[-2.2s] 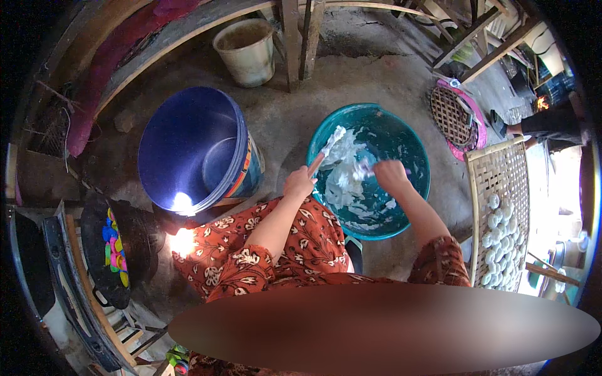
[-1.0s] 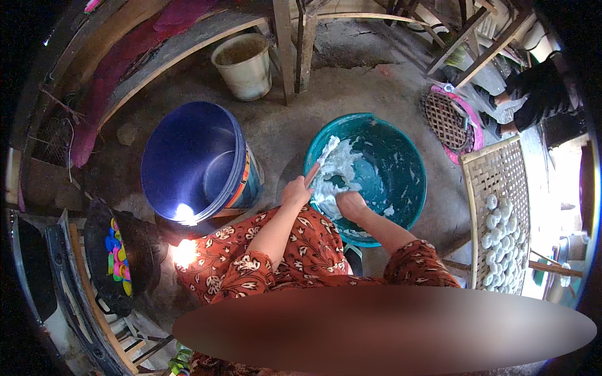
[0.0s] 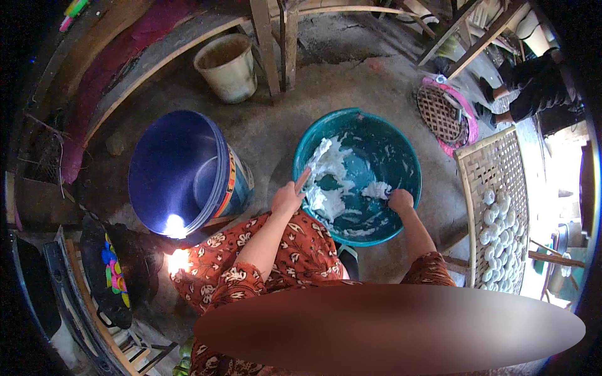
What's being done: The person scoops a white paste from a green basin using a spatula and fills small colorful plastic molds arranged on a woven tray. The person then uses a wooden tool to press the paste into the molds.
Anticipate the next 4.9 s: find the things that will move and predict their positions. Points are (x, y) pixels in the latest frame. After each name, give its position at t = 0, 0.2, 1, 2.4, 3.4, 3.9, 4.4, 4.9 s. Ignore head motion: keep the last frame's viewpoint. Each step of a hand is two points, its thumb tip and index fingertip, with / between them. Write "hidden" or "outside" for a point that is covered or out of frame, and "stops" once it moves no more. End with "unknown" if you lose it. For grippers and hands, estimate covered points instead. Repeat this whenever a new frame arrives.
purple-handled spatula: (381, 191) (346, 192) (358, 202) (337, 216) (333, 211) (315, 180) (370, 199) (324, 200)
right hand: (388, 198)/(391, 199) (355, 190)/(356, 189) (374, 205)/(372, 203) (340, 222)/(343, 224) (348, 221)/(350, 222) (324, 184)/(327, 185) (385, 205)/(385, 202) (334, 205)/(335, 203)

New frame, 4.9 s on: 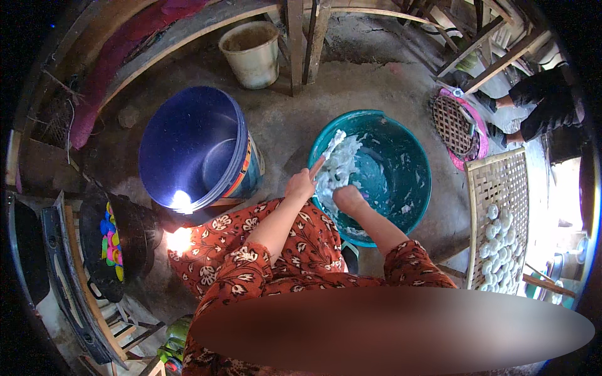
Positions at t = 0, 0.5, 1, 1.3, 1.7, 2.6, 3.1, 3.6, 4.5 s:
purple-handled spatula: (332, 195) (363, 210) (350, 204) (335, 195) (352, 205) (368, 232) (353, 227) (353, 230) (345, 214)
left hand: (317, 182)/(305, 177) (317, 182)/(307, 177) (316, 180)/(304, 176) (315, 179)/(304, 175) (316, 179)/(304, 173) (314, 182)/(303, 177) (315, 181)/(302, 177) (314, 184)/(301, 178) (305, 187)/(300, 185)
right hand: (341, 201)/(343, 199) (369, 218)/(374, 216) (361, 215)/(361, 213) (347, 195)/(347, 193) (369, 214)/(364, 212) (382, 233)/(386, 234) (361, 231)/(365, 233) (362, 236)/(365, 243) (349, 220)/(353, 220)

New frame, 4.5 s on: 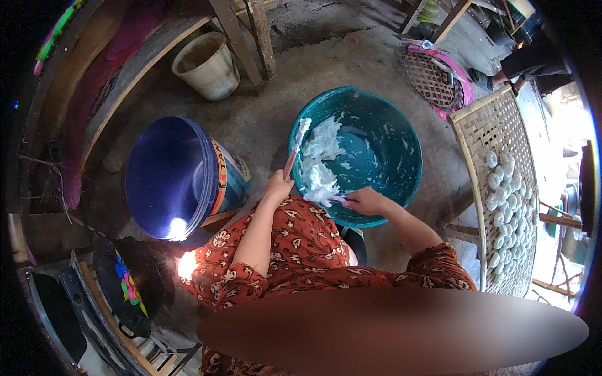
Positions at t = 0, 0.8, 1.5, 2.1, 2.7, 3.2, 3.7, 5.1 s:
purple-handled spatula: (338, 198) (323, 172) (332, 193) (392, 171) (370, 185) (335, 190) (353, 170) (343, 186)
right hand: (342, 204)/(347, 202) (320, 171)/(326, 183) (337, 204)/(340, 205) (401, 177)/(402, 176) (382, 192)/(381, 188) (332, 197)/(338, 200) (356, 178)/(358, 178) (354, 196)/(353, 194)

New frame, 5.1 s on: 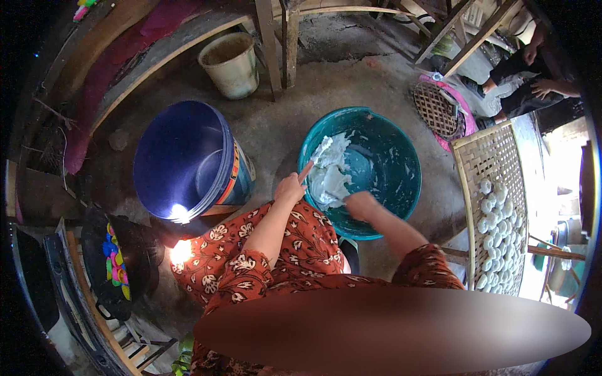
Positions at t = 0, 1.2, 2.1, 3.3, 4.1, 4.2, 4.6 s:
wooden spatula: (313, 160) (341, 192) stops
purple-handled spatula: (342, 201) hidden (350, 180) (370, 185) stops
large blue bucket: (191, 163) (191, 163) (210, 163) (210, 166) (204, 187) (202, 192) (219, 194)
left hand: (306, 187)/(294, 180) (254, 208)/(240, 197) (194, 190)/(204, 184) (171, 190)/(177, 191) (183, 215)/(176, 209) (182, 222)/(173, 208) (179, 218)/(172, 214)
right hand: (353, 210)/(353, 208) (352, 189)/(354, 185) (336, 210)/(343, 200) (368, 295)/(370, 311) (374, 237)/(388, 235) (370, 229)/(383, 227) (369, 220)/(379, 219)

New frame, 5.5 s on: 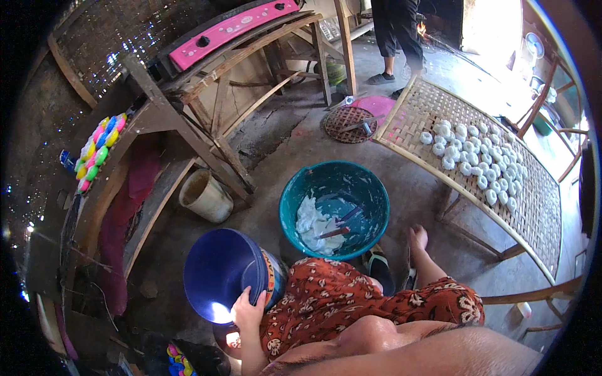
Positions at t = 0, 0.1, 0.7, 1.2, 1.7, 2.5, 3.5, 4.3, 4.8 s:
large blue bucket: (231, 276) (234, 273) (227, 262) (222, 272) (234, 269) (235, 284) stops
round woven bamboo tray: (349, 124) (349, 124) (349, 124) (350, 128) (311, 102) (241, 274) (242, 268) (230, 285) (227, 276)
black tub of colorful molds: (183, 358) (183, 358) (183, 358) (183, 358) (183, 358) (183, 358) (191, 366) outside outside
long metal knife: (352, 127) (352, 127) (352, 127) (352, 127) (365, 132) (357, 138) stops
small metal cylinder: (367, 129) (367, 129) (367, 129) (367, 129) (359, 122) hidden (350, 142) stops
left hand: (265, 294)/(247, 287) (269, 287)/(251, 278) (273, 285)/(262, 292) (266, 295)/(252, 304) (275, 281)/(262, 289) (294, 311)/(283, 303) outside outside outside
right hand: (409, 231)/(413, 227) (396, 206)/(399, 201) (352, 155)/(353, 149) (351, 145)/(351, 143) (341, 116)/(339, 115) (296, 215)/(287, 221) (286, 234)/(285, 232) (284, 251)/(277, 263) (272, 233)/(272, 236)

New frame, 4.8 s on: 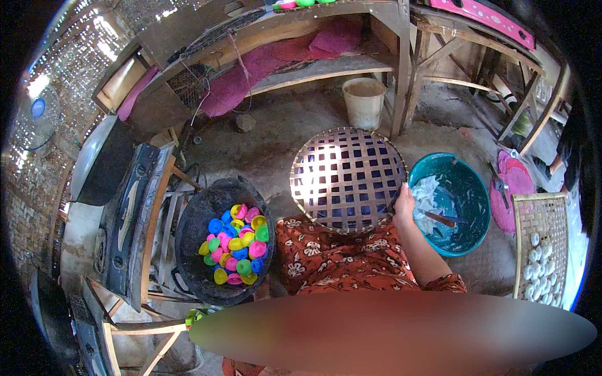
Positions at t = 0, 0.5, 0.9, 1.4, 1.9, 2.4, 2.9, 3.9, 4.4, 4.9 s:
blue plastic mold: hidden hidden hidden hidden (260, 207) (378, 253) (378, 253) (385, 211) stops
yellow plastic mold: hidden hidden hidden hidden (245, 200) (333, 216) (327, 224) (335, 223) (338, 223) (343, 227)
green plastic mold: hidden hidden hidden hidden hidden (345, 198) (340, 185) (340, 185) (340, 187) (342, 194)
pink plastic mold: hidden hidden hidden hidden hidden (325, 196) (319, 199) (316, 193) stops
left hand: (250, 275)/(256, 268) (289, 281)/(292, 279) (242, 254)/(242, 248) (252, 258)/(247, 239) (259, 210)/(256, 196) (332, 194)/(337, 188) (317, 194)/(318, 185) (358, 209)/(359, 205) (336, 224)/(332, 220) (309, 192)/(308, 184)
right hand: (406, 185)/(400, 185) (407, 189)/(400, 194) (417, 189)/(409, 191) (442, 210)/(438, 210) (405, 192)/(405, 180) (356, 219)/(356, 192) (377, 238)/(373, 233) (395, 222)/(393, 215) (343, 184)/(338, 175) (350, 184)/(343, 182)

